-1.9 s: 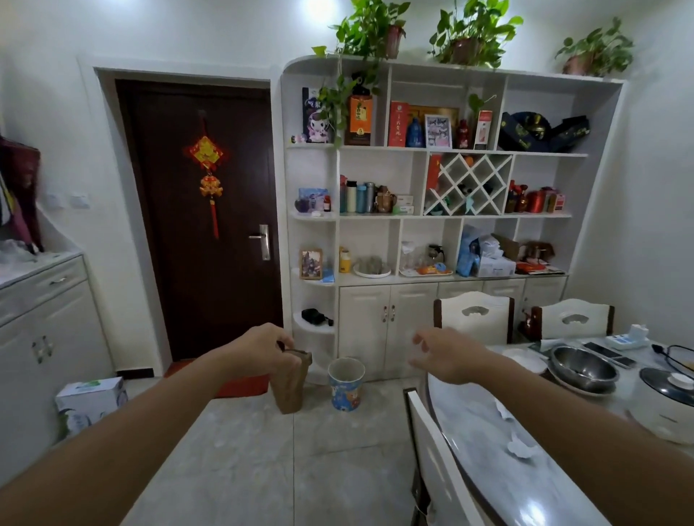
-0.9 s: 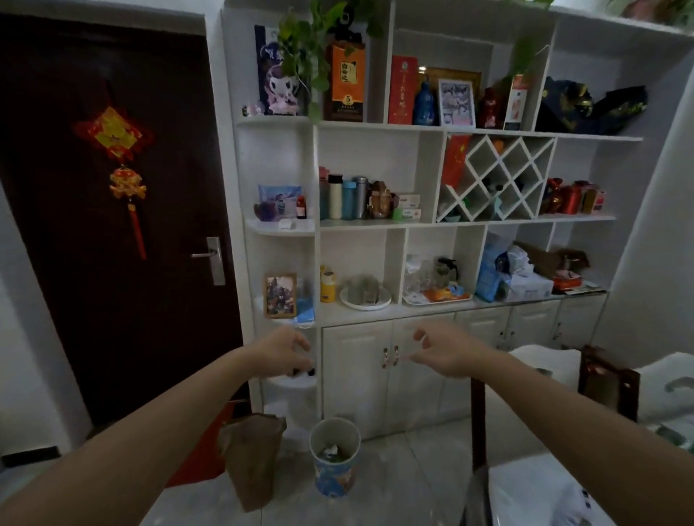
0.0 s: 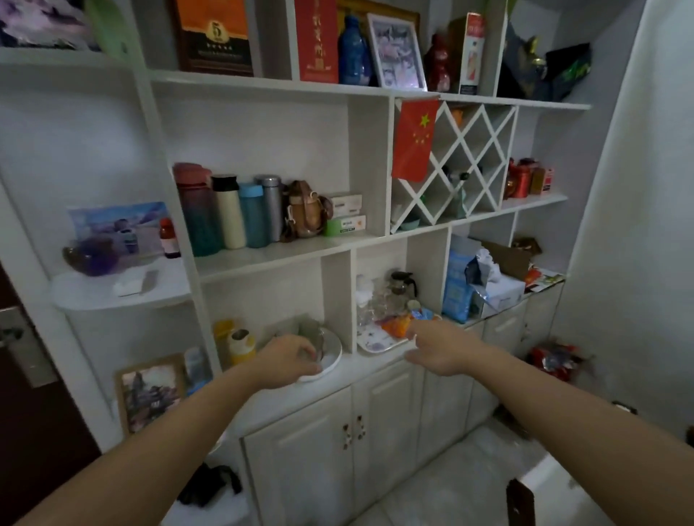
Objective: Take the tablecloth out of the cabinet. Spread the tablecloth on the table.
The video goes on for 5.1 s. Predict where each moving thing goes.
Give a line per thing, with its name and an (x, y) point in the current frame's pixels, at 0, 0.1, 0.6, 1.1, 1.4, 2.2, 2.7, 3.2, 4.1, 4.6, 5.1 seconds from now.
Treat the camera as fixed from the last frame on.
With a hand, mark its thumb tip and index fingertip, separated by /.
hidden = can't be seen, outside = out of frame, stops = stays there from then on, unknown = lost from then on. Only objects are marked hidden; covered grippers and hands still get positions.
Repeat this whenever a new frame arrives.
white lace tablecloth with blue flowers: (363, 290) (363, 290) (363, 290) (363, 290) (361, 285) (377, 275) (423, 297) (488, 367) outside hidden hidden
left hand: (323, 365)/(318, 357) (334, 341)/(328, 335) (352, 301)/(348, 298) (354, 302)/(352, 303) (352, 305)/(352, 305) (381, 293)/(382, 283) (406, 282)/(402, 267) (458, 334)/(453, 325) outside unknown
right hand: (403, 350)/(407, 334) (397, 330)/(401, 318) (383, 298)/(382, 297) (357, 296)/(363, 284) (353, 297)/(359, 282) (404, 256)/(397, 252) (450, 262)/(443, 260) (547, 337)/(537, 336) outside unknown

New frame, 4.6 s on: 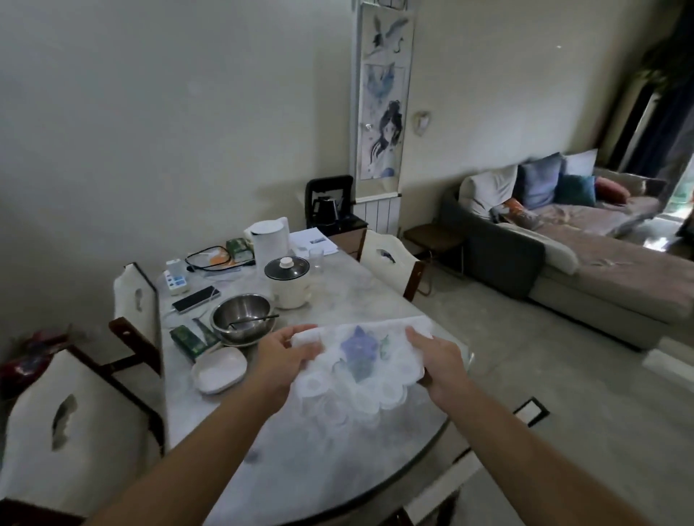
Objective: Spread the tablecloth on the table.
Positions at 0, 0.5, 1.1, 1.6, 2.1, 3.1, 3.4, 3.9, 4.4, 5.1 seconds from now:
white lace tablecloth with blue flowers: (359, 367) (447, 334) (459, 313) (446, 297) (463, 297) (387, 309) (376, 312) (364, 315) (361, 315) (366, 317)
left hand: (321, 353)/(318, 332) (443, 316)/(433, 296) (469, 301)/(466, 300) (468, 285)/(463, 279) (529, 279)/(480, 268) (407, 298)/(400, 288) (384, 292)/(382, 298) (360, 296)/(352, 314) (365, 267)/(369, 276) (369, 287)/(371, 281)
right hand: (400, 331)/(402, 339) (477, 323)/(474, 319) (483, 278)/(479, 278) (477, 275)/(468, 275) (481, 272)/(474, 273) (387, 278)/(396, 284) (374, 277)/(379, 277) (379, 282)/(378, 287) (369, 281)/(375, 281) (377, 282)/(371, 282)

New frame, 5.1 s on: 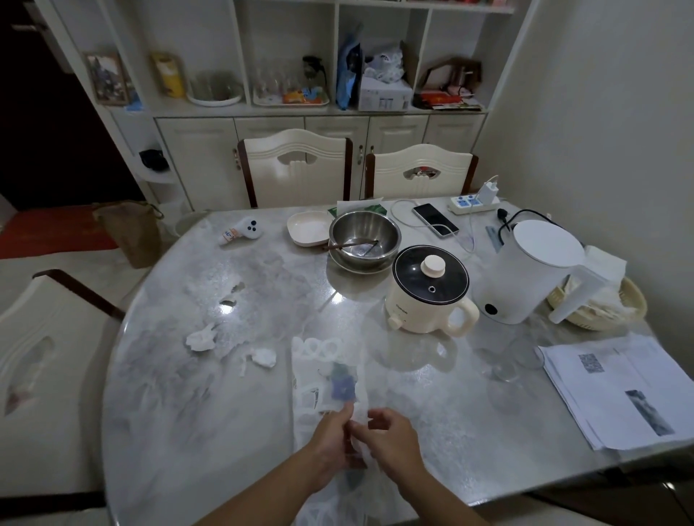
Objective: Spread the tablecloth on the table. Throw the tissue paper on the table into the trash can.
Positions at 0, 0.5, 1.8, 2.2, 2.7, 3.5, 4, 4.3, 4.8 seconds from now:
white lace tablecloth with blue flowers: (329, 407) (332, 405) (353, 429) (327, 428) (327, 428) (328, 427) (332, 412) stops
left hand: (348, 404)/(373, 423) (362, 415)/(377, 426) (246, 461)/(245, 476) (209, 444)/(193, 456) (320, 455)/(308, 387) (283, 475)/(278, 385) (270, 384)/(260, 354) (238, 388)/(231, 355) (114, 410)/(117, 379)
right hand: (348, 422)/(361, 416) (357, 420)/(355, 426) (465, 411)/(461, 423) (439, 406)/(447, 423) (345, 426)/(354, 374) (363, 449)/(374, 373) (367, 378)/(376, 362) (339, 371)/(350, 357) (229, 403)/(247, 384)

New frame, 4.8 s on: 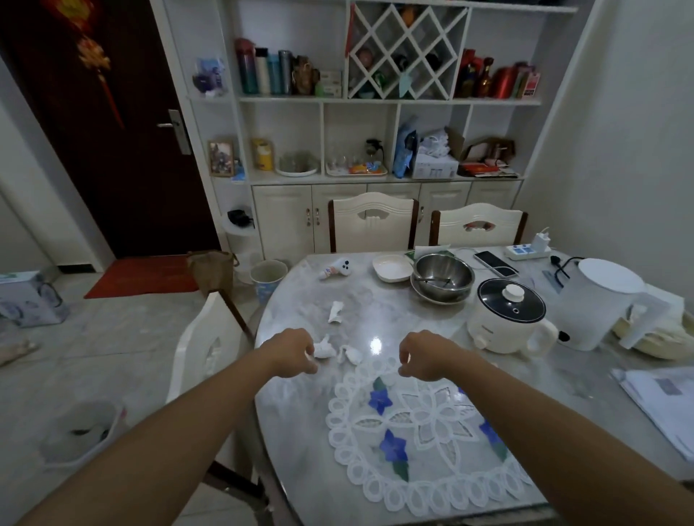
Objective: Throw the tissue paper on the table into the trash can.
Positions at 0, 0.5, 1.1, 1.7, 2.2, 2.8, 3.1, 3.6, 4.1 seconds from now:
crumpled white tissue: (323, 349) (323, 349) (326, 342) (304, 343) (279, 328) (126, 319) outside outside (11, 397)
small white tissue wad: (352, 355) (352, 355) (339, 348) hidden hidden hidden hidden hidden hidden
long crumpled white tissue: (335, 312) (335, 312) (335, 312) (333, 317) (334, 323) (180, 297) (79, 322) (19, 345) (53, 377)
left hand: (320, 368)/(312, 351) (310, 352)/(306, 339) (332, 341)/(321, 332) (303, 336)/(300, 337) (282, 321)/(277, 323) (120, 317)/(120, 313) outside outside outside/(1, 390)
right hand: (399, 367)/(404, 359) (375, 353)/(358, 342) (343, 350)/(337, 342) (335, 315)/(328, 304) (335, 319)/(340, 320) (171, 295)/(173, 297) (69, 316)/(66, 319) (9, 337)/(6, 339) (52, 362)/(48, 367)

